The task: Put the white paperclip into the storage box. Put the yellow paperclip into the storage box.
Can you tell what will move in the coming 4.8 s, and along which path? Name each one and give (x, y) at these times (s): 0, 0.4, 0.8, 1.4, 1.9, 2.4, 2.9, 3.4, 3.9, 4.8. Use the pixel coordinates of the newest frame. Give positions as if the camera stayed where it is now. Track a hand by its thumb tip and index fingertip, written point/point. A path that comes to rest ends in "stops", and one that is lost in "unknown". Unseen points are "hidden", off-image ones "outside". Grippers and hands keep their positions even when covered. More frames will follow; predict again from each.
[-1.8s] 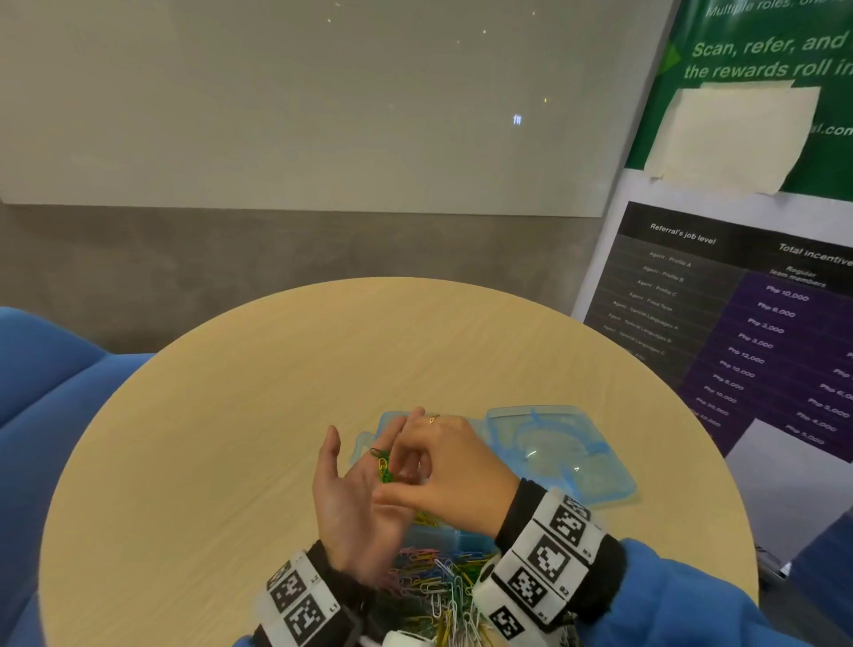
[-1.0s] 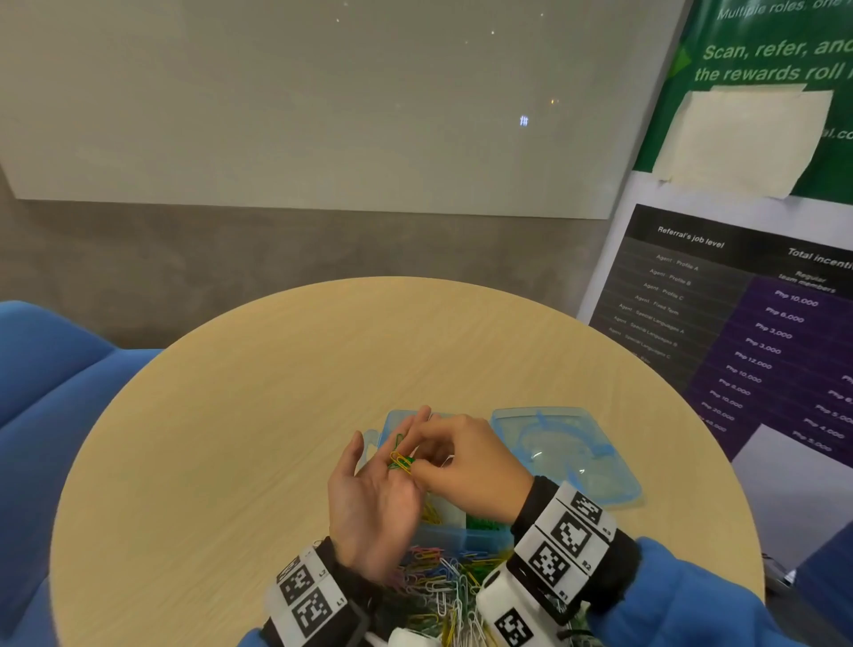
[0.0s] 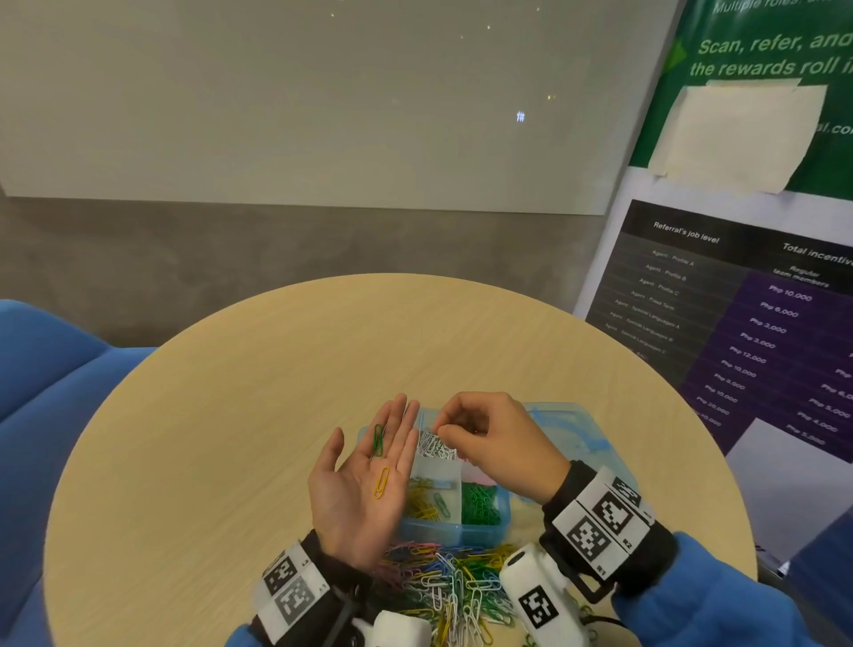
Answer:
left hand: (352, 430)/(401, 413) (347, 425)/(397, 407) (338, 428)/(389, 408) (338, 417)/(390, 398) (338, 419)/(399, 410) (345, 416)/(395, 400) (415, 415)/(443, 407) (408, 397)/(442, 379) (425, 566)/(435, 548) (490, 567)/(492, 556)
right hand: (439, 426)/(435, 434) (468, 443)/(474, 456) (433, 487)/(444, 483) (457, 445)/(479, 452) (392, 488)/(368, 465) (425, 440)/(422, 447) (437, 437)/(448, 447) (482, 467)/(496, 478) (567, 529)/(580, 545) (576, 581)/(584, 583)

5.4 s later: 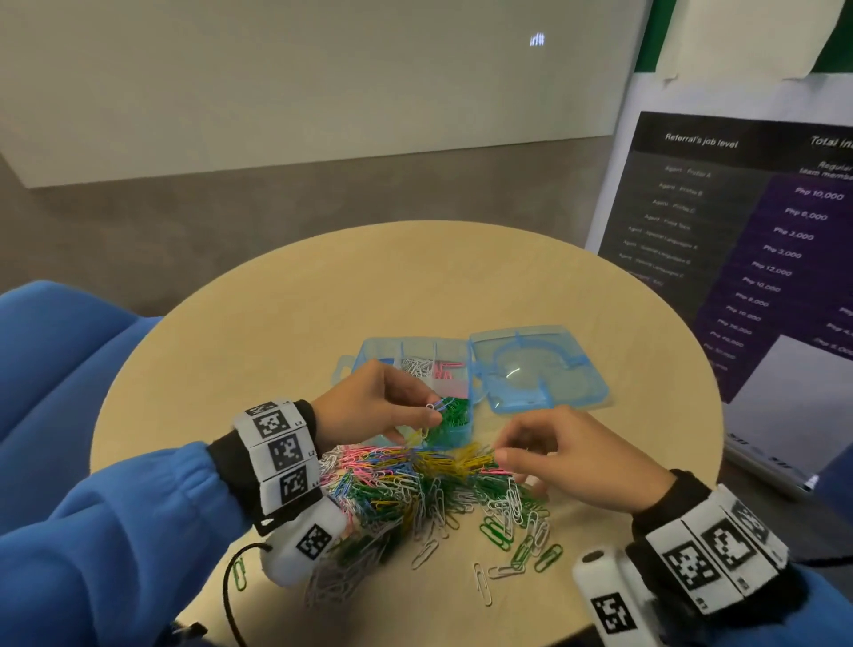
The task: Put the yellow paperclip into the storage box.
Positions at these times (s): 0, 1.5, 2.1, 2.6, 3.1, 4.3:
small tangle of paperclips: (435, 407) (446, 378) (442, 381) (429, 382) (397, 376) (428, 364)
left hand: (435, 418)/(437, 412) (443, 377)/(438, 374) (443, 376)/(437, 375) (430, 374)/(427, 371) (396, 368)/(394, 365) (426, 361)/(426, 369)
right hand: (493, 455)/(496, 459) (471, 392)/(467, 392) (472, 399)/(467, 397) (460, 398)/(460, 398) (461, 397)/(461, 398) (449, 386)/(456, 392)

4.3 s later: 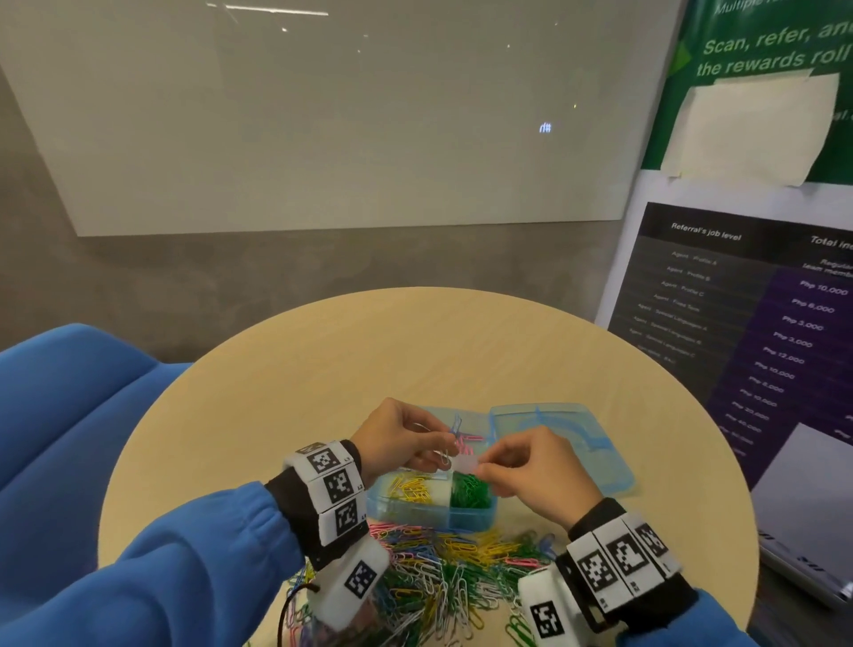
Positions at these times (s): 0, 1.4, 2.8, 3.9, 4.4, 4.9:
left hand: (452, 437)/(451, 444) (396, 437)/(394, 424) (463, 543)/(468, 543) (369, 474)/(379, 477) (377, 464)/(372, 477) (374, 472)/(377, 470)
right hand: (475, 465)/(481, 472) (520, 457)/(524, 468) (497, 549)/(503, 549) (432, 454)/(426, 447) (434, 488)/(420, 489) (416, 484)/(401, 497)

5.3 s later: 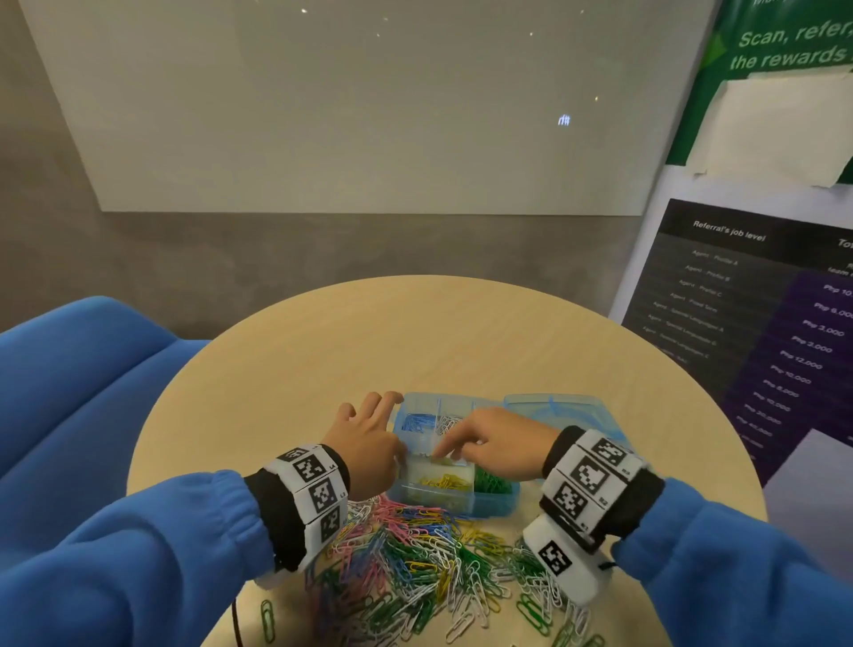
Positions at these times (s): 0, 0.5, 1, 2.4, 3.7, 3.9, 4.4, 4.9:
left hand: (398, 456)/(405, 454) (393, 454)/(426, 447) (417, 452)/(448, 466) outside/(507, 615) (462, 485)/(498, 497) (460, 482)/(491, 490) (460, 478)/(489, 485) (450, 477)/(477, 484)
right hand: (462, 441)/(435, 456) (508, 455)/(480, 455) (526, 477)/(499, 473) (507, 547)/(506, 528) (484, 498)/(467, 484) (479, 497)/(468, 487) (455, 499)/(454, 491) (466, 501)/(451, 491)

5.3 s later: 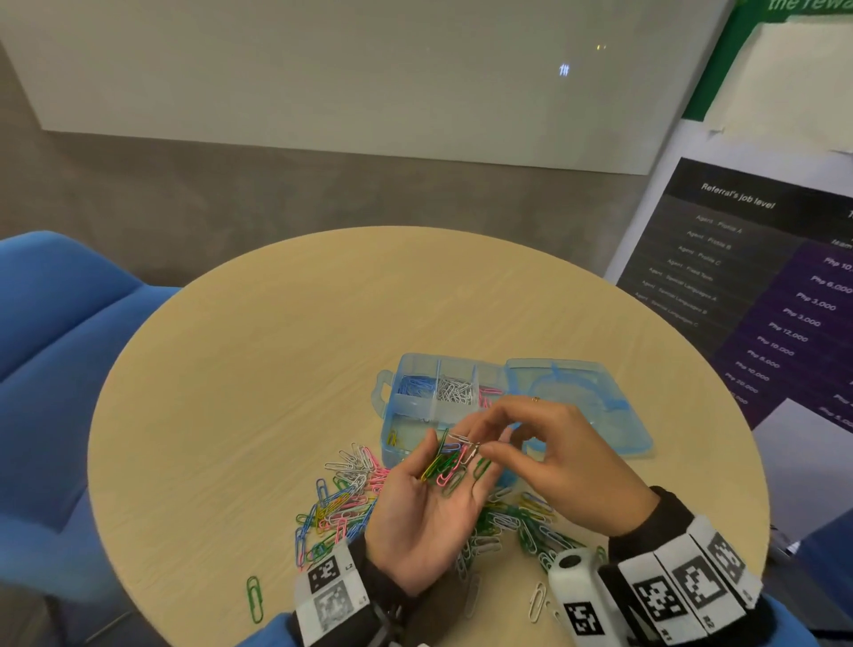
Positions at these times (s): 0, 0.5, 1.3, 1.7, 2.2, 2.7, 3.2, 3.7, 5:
handful of mixed coloured paperclips: (453, 462) (449, 461) (441, 469) (445, 467) (441, 452) (441, 457) (428, 466) (440, 460) (441, 458)
left hand: (435, 444)/(478, 445) (428, 439)/(471, 439) (463, 436)/(470, 433) (460, 433)/(481, 425) (460, 447)/(479, 416) (426, 430)/(468, 416) (435, 436)/(478, 438) (432, 435)/(469, 415) (430, 428)/(480, 419)
right hand: (480, 449)/(469, 450) (471, 475)/(473, 474) (454, 473)/(453, 478) (456, 480)/(448, 478) (507, 412)/(508, 418) (477, 422)/(468, 421) (442, 467)/(435, 466) (469, 440)/(457, 437) (461, 434)/(455, 420)

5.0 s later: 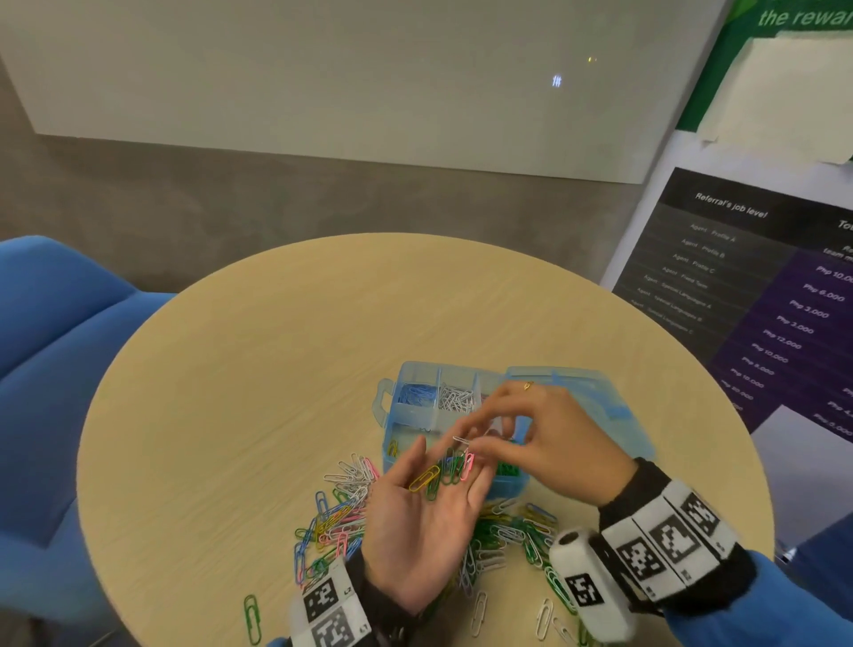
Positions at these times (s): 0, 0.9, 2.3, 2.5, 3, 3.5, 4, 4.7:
handful of mixed coloured paperclips: (445, 470) (439, 478) (437, 475) (440, 477) (438, 481) (435, 480) (422, 482) (417, 483)
left hand: (434, 439)/(485, 429) (430, 437)/(485, 429) (426, 432)/(484, 430) (430, 421)/(492, 432) (409, 427)/(483, 441) (412, 419)/(484, 440) (397, 422)/(460, 439) (413, 431)/(475, 452)
right hand: (466, 445)/(459, 430) (466, 432)/(462, 431) (466, 452)/(464, 445) (474, 454)/(478, 449) (469, 431)/(462, 421) (456, 471)/(458, 467) (441, 489)/(437, 488) (429, 478)/(429, 479)

